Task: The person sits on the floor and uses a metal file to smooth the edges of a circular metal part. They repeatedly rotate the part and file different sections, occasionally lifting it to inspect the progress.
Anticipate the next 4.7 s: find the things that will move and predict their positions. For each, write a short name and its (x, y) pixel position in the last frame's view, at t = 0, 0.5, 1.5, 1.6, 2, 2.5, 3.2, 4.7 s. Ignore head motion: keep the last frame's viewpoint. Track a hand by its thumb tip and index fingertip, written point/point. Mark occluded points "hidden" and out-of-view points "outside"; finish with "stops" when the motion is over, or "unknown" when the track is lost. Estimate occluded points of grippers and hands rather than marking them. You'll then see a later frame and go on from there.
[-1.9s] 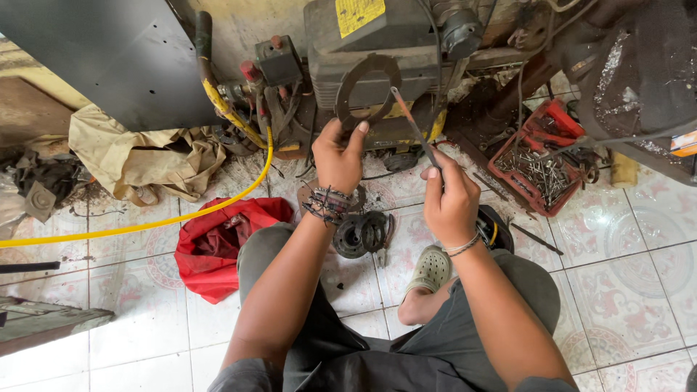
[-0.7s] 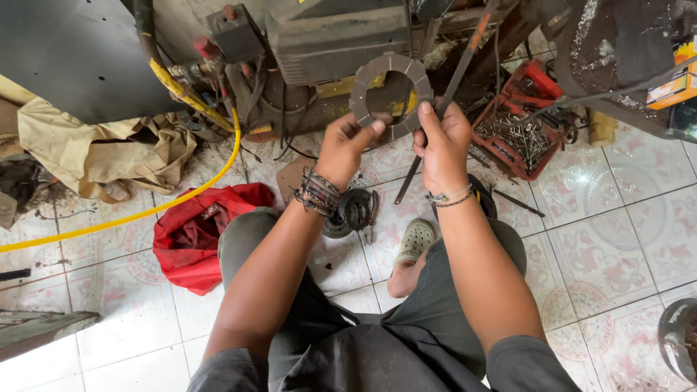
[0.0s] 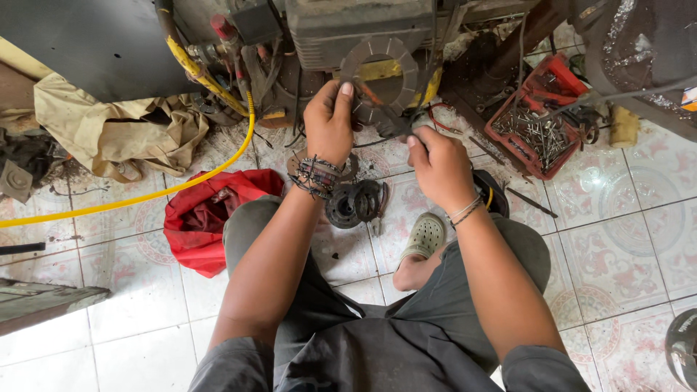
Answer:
grooved metal ring disc: (379, 79) (368, 78) (341, 70) (347, 73) (349, 74) (341, 72) (349, 75) (346, 74)
thin hacksaw blade (file): (405, 130) (413, 123) (391, 121) (390, 120) (392, 119) (388, 121) (387, 118) (389, 115)
left hand: (342, 85)/(360, 95) (334, 84)/(353, 92) (307, 76)/(325, 85) (313, 81)/(330, 90) (315, 83)/(332, 91) (309, 82)/(327, 88) (309, 84)/(326, 91) (311, 87)/(331, 94)
right hand: (411, 142)/(408, 148) (420, 142)/(412, 105) (415, 160)/(389, 123) (414, 158)/(388, 120) (416, 156)/(390, 119) (412, 156)/(385, 123) (412, 154)/(385, 120) (415, 150)/(388, 118)

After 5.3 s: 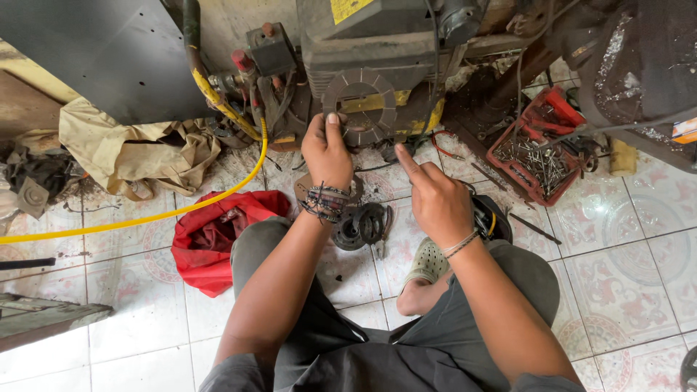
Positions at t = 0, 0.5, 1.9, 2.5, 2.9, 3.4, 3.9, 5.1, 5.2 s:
grooved metal ring disc: (359, 107) (374, 114) (358, 107) (359, 107) (367, 113) (363, 109) (374, 117) (354, 104) (352, 103)
left hand: (322, 116)/(338, 122) (338, 122)/(355, 128) (326, 116)/(343, 122) (328, 115)/(345, 122) (336, 120)/(352, 127) (331, 120)/(348, 124) (343, 123)/(359, 129) (321, 116)/(339, 122) (318, 114)/(337, 119)
right hand: (419, 178)/(395, 146) (417, 174)/(393, 142) (421, 177)/(396, 147) (420, 178)/(395, 147) (423, 179)/(400, 148) (420, 178)/(398, 147) (419, 175)/(396, 143) (413, 173)/(390, 143) (423, 173)/(409, 142)

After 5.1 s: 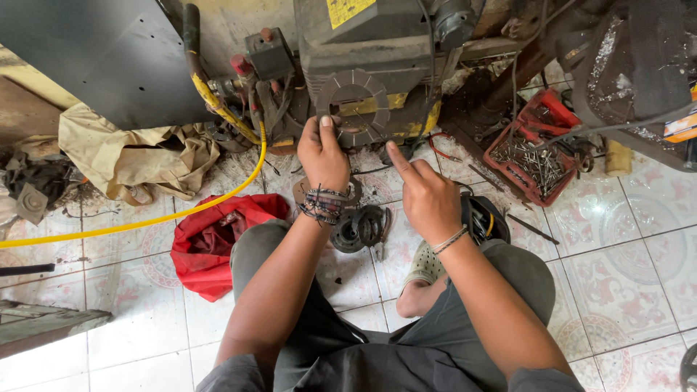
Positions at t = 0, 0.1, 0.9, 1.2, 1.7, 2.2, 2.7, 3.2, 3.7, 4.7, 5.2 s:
grooved metal ring disc: (353, 108) (351, 107) (373, 108) (369, 106) (362, 108) (360, 108) (343, 104) (337, 102) (339, 104) (342, 108) (345, 109)
thin hacksaw blade (file): (389, 144) (402, 144) (415, 141) (420, 138) (415, 149) (409, 143) (407, 152) (408, 151) (406, 151) (400, 149) (400, 149)
left hand: (320, 120)/(338, 125) (318, 118)/(336, 123) (339, 120)/(352, 120) (334, 117)/(349, 117) (330, 117)/(347, 123) (327, 118)/(345, 122) (314, 113)/(331, 118) (310, 113)/(327, 117) (311, 113)/(328, 118) (314, 118)/(330, 124) (315, 118)/(333, 125)
right hand: (411, 175)/(388, 146) (422, 175)/(407, 144) (431, 170)/(416, 141) (432, 170)/(423, 140) (426, 170)/(418, 134) (422, 175)/(408, 143) (430, 184)/(406, 154) (432, 185)/(408, 155) (430, 185)/(405, 154) (423, 181)/(398, 152) (424, 183)/(398, 153)

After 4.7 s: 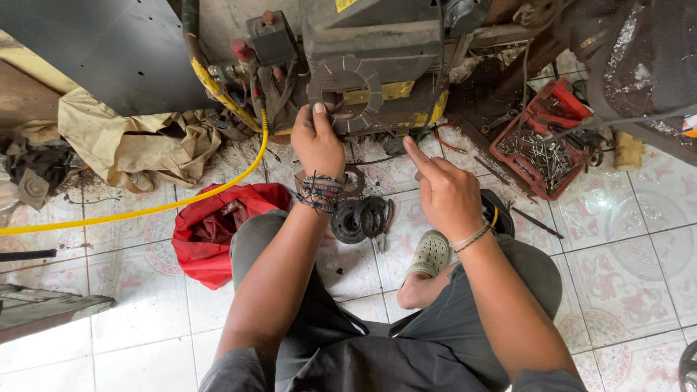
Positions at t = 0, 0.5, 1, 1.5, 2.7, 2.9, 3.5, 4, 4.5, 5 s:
grooved metal ring disc: (345, 95) (349, 95) (344, 95) (351, 98) (350, 98) (344, 95) (413, 138) (443, 113) (571, 82) (563, 84)
thin hacksaw blade (file): (405, 138) (405, 138) (404, 138) (406, 138) (406, 139) (403, 139) (463, 136) (485, 132) (484, 143) (423, 100)
left hand: (316, 105)/(333, 111) (318, 105)/(336, 112) (314, 105)/(333, 111) (318, 107)/(336, 113) (314, 106)/(332, 113) (312, 104)/(332, 110) (382, 118)/(397, 132) (441, 183)/(433, 164) (406, 169)/(401, 169) (377, 132)/(386, 135)
right hand: (428, 172)/(403, 142) (429, 174)/(403, 142) (427, 171)/(401, 141) (430, 171)/(405, 139) (429, 173)/(403, 142) (428, 174)/(402, 144) (440, 133)/(430, 140) (472, 131)/(448, 136) (560, 121)/(541, 110) (559, 123)/(541, 116)

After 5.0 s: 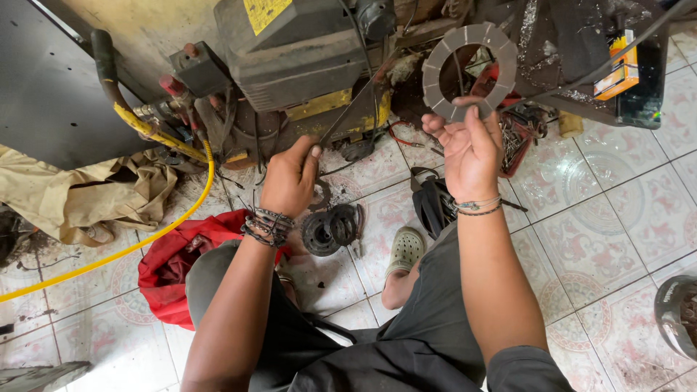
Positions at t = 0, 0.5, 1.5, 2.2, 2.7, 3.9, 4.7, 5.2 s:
grooved metal ring disc: (469, 73) (439, 87) (432, 104) (415, 113) (415, 113) (417, 112) (410, 112) (420, 106)
thin hacksaw blade (file): (351, 107) (357, 128) (377, 157) (372, 162) (370, 163) (366, 164) stops
left hand: (312, 145)/(323, 146) (320, 150)/(312, 173) (354, 171)/(353, 193) (354, 165)/(362, 187) (360, 173)/(357, 192) (356, 171)/(351, 194) stops
right hand: (474, 110)/(458, 105) (462, 112)/(446, 117) (468, 110)/(442, 110) (429, 126)/(427, 116) (432, 125)/(426, 113) (435, 123)/(428, 114) (427, 124)/(419, 113) (438, 118)/(432, 104)

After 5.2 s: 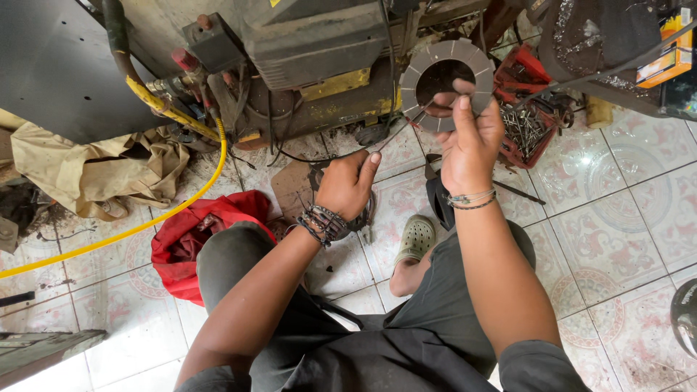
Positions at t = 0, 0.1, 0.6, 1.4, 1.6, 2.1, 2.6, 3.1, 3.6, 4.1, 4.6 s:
grooved metal ring disc: (446, 87) (441, 90) (463, 80) (434, 91) (447, 87) (454, 85) (428, 97) (413, 105) (420, 99) stops
right hand: (466, 100)/(460, 85) (458, 104)/(451, 89) (482, 94)/(477, 79) (456, 102)/(453, 83) (465, 101)/(463, 83) (472, 98)/(470, 78) (448, 108)/(444, 90) (434, 113)/(430, 95) stops

